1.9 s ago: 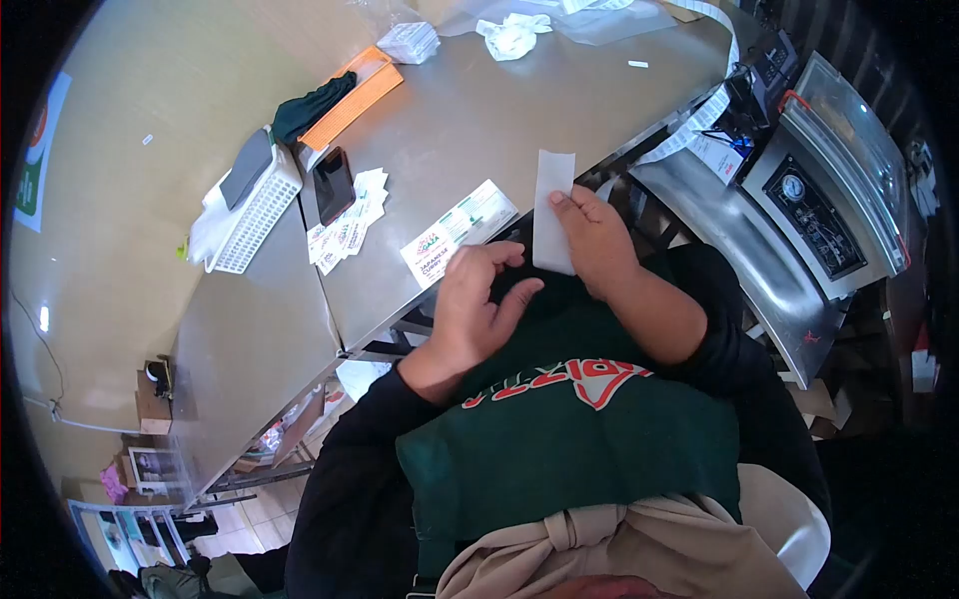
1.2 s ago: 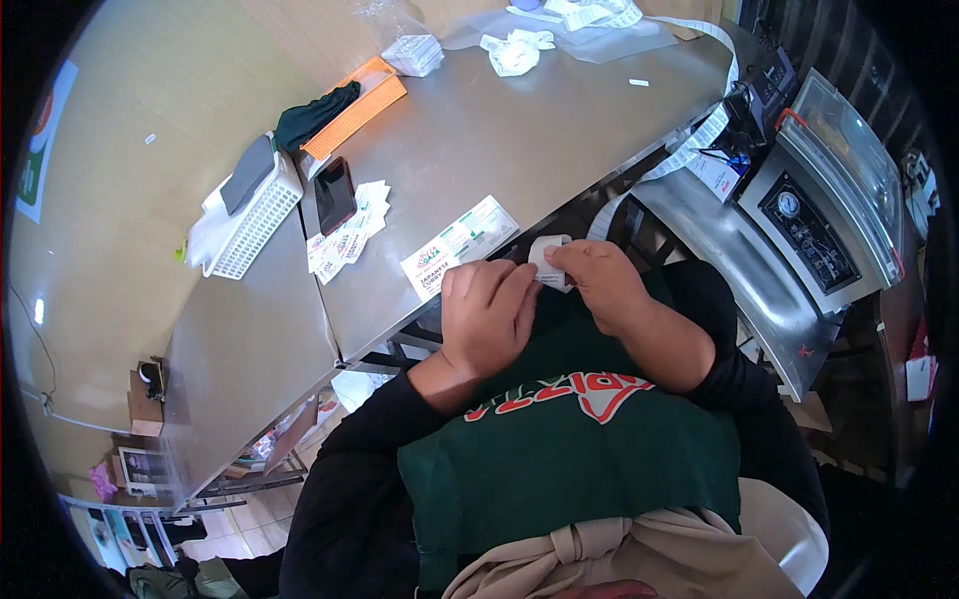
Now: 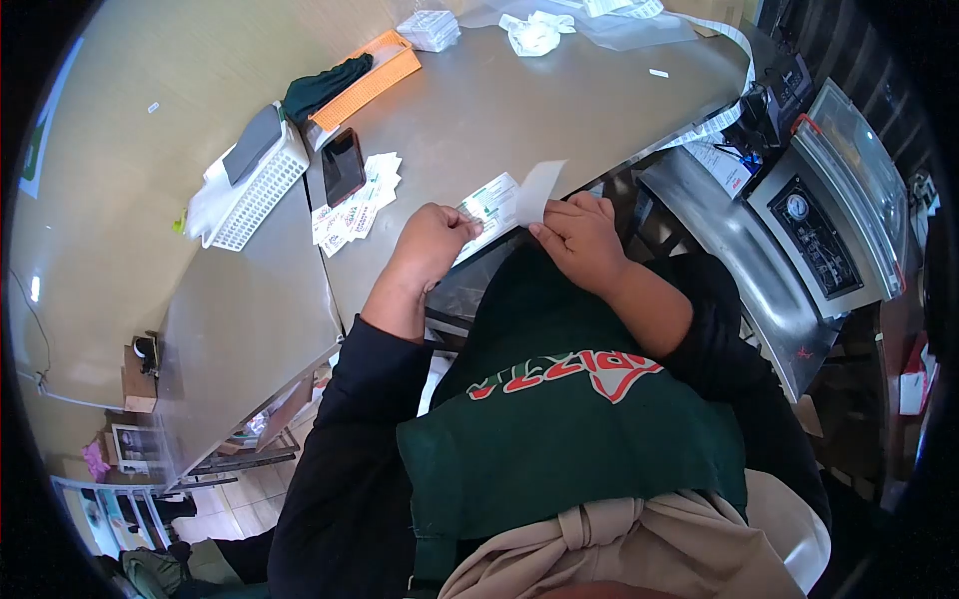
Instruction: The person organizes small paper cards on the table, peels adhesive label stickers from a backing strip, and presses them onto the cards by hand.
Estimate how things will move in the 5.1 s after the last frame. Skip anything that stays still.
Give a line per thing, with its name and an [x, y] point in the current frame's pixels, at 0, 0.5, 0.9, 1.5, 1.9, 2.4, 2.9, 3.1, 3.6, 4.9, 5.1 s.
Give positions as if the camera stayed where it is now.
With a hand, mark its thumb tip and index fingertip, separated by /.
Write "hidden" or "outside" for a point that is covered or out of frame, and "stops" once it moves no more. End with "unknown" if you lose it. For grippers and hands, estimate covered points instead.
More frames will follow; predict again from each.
long white label backing strip: [538, 192] [523, 188] [559, 196] [589, 195] [583, 201] [576, 209] [574, 224] [574, 226] [571, 222] stops
printed paper card: [482, 214] [482, 214] [493, 219] [493, 220] [431, 172] [375, 190] hidden hidden hidden hidden hidden
left hand: [477, 230]/[469, 234] [487, 228]/[452, 226] [464, 259]/[456, 234] [451, 245]/[444, 240] [391, 205]/[386, 208] [355, 216]/[352, 216] [533, 269]/[534, 251] [549, 280]/[554, 258] [550, 283]/[554, 273] [486, 219]/[469, 223] [477, 218]/[459, 203]
right hand: [536, 231]/[540, 222] [537, 233]/[540, 220] [559, 226]/[553, 216] [583, 223]/[573, 224] [579, 231]/[569, 230] [574, 234]/[570, 242] [578, 223]/[558, 236] [576, 227]/[556, 239] [575, 229]/[555, 239] [568, 237]/[553, 250] [568, 239]/[552, 253]

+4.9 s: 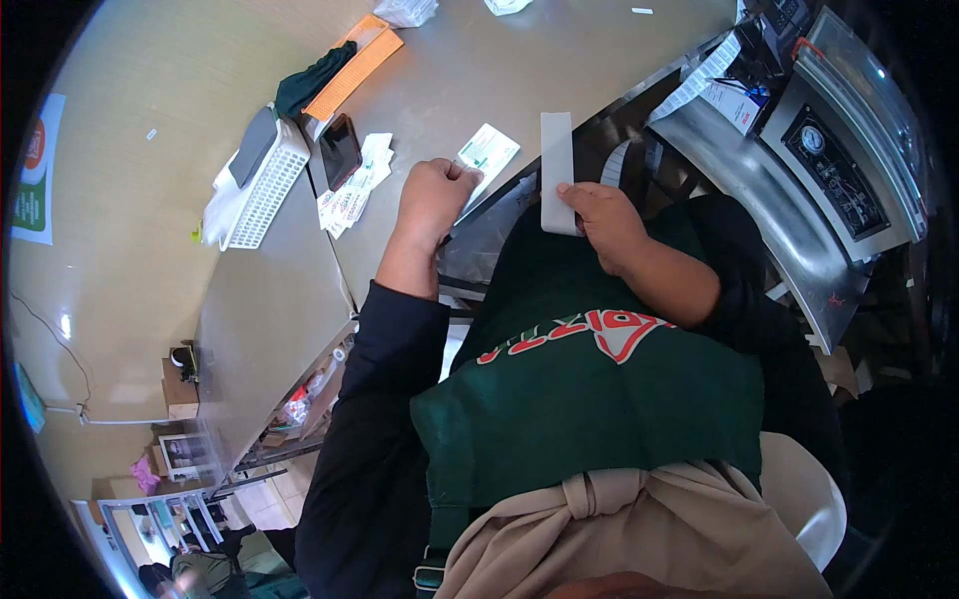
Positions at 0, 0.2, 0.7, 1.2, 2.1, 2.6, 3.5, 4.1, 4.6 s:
long white label backing strip: [557, 172] [557, 174] [557, 173] [558, 174] [478, 168] [480, 165] [476, 168] [485, 152] [535, 170]
printed paper card: [475, 168] [475, 168] [474, 167] [468, 170] [320, 116] [371, 157] [365, 165] hidden hidden
left hand: [476, 178]/[461, 185] [468, 179]/[450, 167] [446, 213]/[440, 198] [438, 200]/[425, 209] [297, 150]/[296, 147] [350, 169]/[349, 165] [359, 191]/[354, 191] [466, 212]/[454, 179] [488, 216]/[479, 191]
right hand: [561, 185]/[550, 201] [560, 187]/[548, 204] [562, 186]/[549, 203] [559, 192]/[551, 206] [498, 196]/[492, 179] [500, 193]/[491, 181] [499, 194]/[493, 187] [505, 183]/[504, 182] [538, 157]/[526, 179]

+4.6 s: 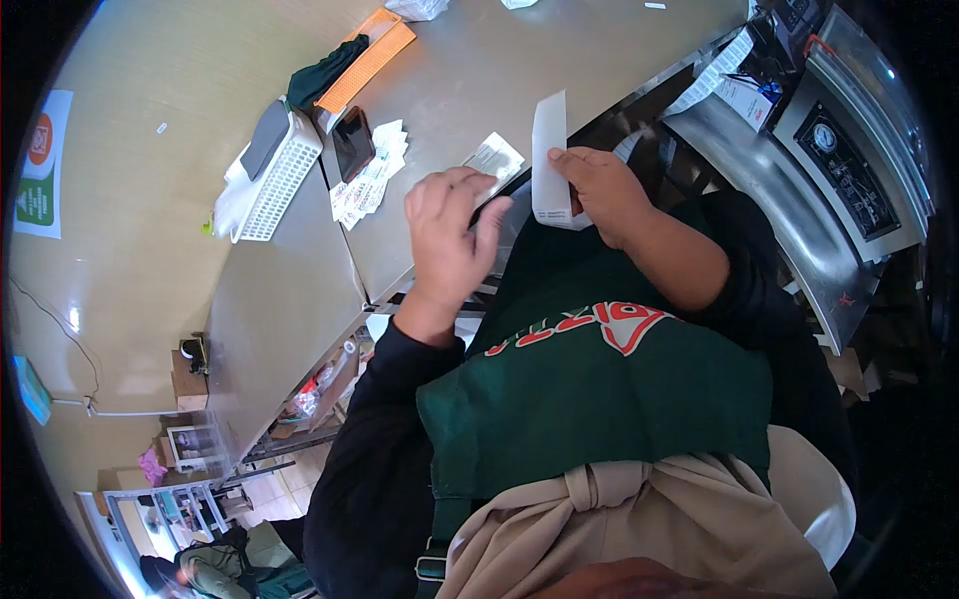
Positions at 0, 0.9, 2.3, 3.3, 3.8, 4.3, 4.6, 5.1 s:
long white label backing strip: [550, 162] [574, 162] [582, 168] stops
left hand: [503, 208]/[494, 182] [518, 221]/[519, 215] [473, 197]/[454, 208] [469, 221]/[456, 188] [461, 223]/[456, 201] [444, 204]/[435, 207] [456, 211]/[442, 209] [431, 200]/[430, 191]
right hand: [553, 149]/[541, 171] [574, 160]/[555, 174] [586, 176]/[573, 193] [587, 177]/[574, 199] stops

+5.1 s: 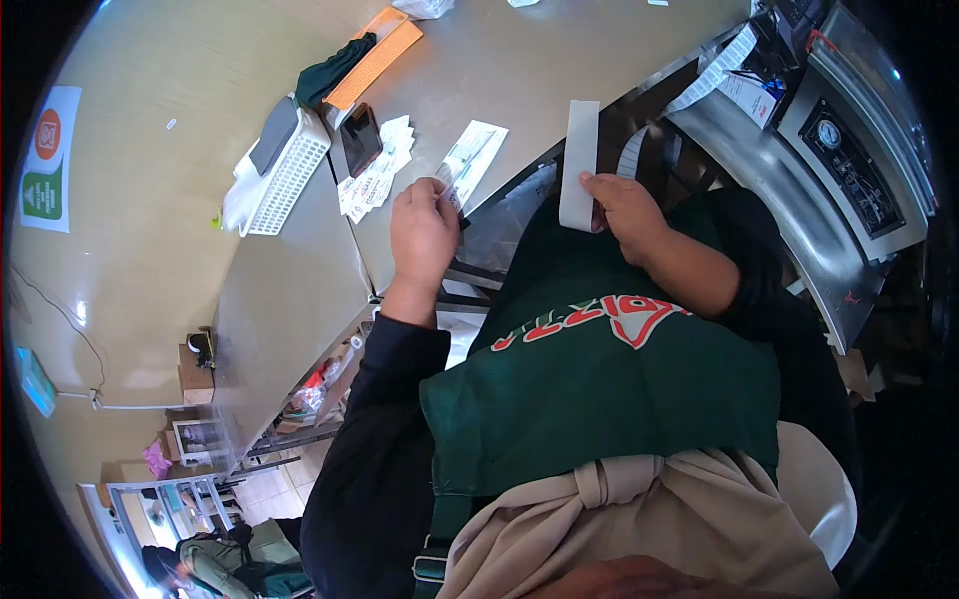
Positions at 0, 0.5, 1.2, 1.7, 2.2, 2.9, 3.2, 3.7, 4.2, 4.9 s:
long white label backing strip: [580, 165] [582, 161] [584, 172] [589, 175] [605, 151] [634, 35] [619, 40] [617, 21] [611, 17] [614, 41]
printed paper card: [468, 165] [390, 151] hidden hidden hidden hidden hidden hidden hidden hidden
printed paper card: hidden outside outside outside outside outside outside outside [479, 2] [518, 62]
small white label sticker: hidden hidden [565, 230] [575, 210] [592, 178] outside outside hidden hidden [478, 35]
left hand: [436, 193]/[435, 185] [382, 168]/[378, 166] [555, 238]/[556, 216] [561, 217]/[565, 203] [572, 174]/[577, 165] [491, 20]/outside outside outside [480, 5]/outside [496, 96]/[471, 44]
right hand: [584, 172]/[572, 195] [589, 169]/[574, 191] [591, 170]/[574, 190] [600, 161]/[582, 176] [624, 125]/[600, 132] [629, 13]/[622, 27] [610, 15]/[616, 33] [611, 22]/[619, 35] [608, 20]/[613, 29] [608, 15]/[615, 30]

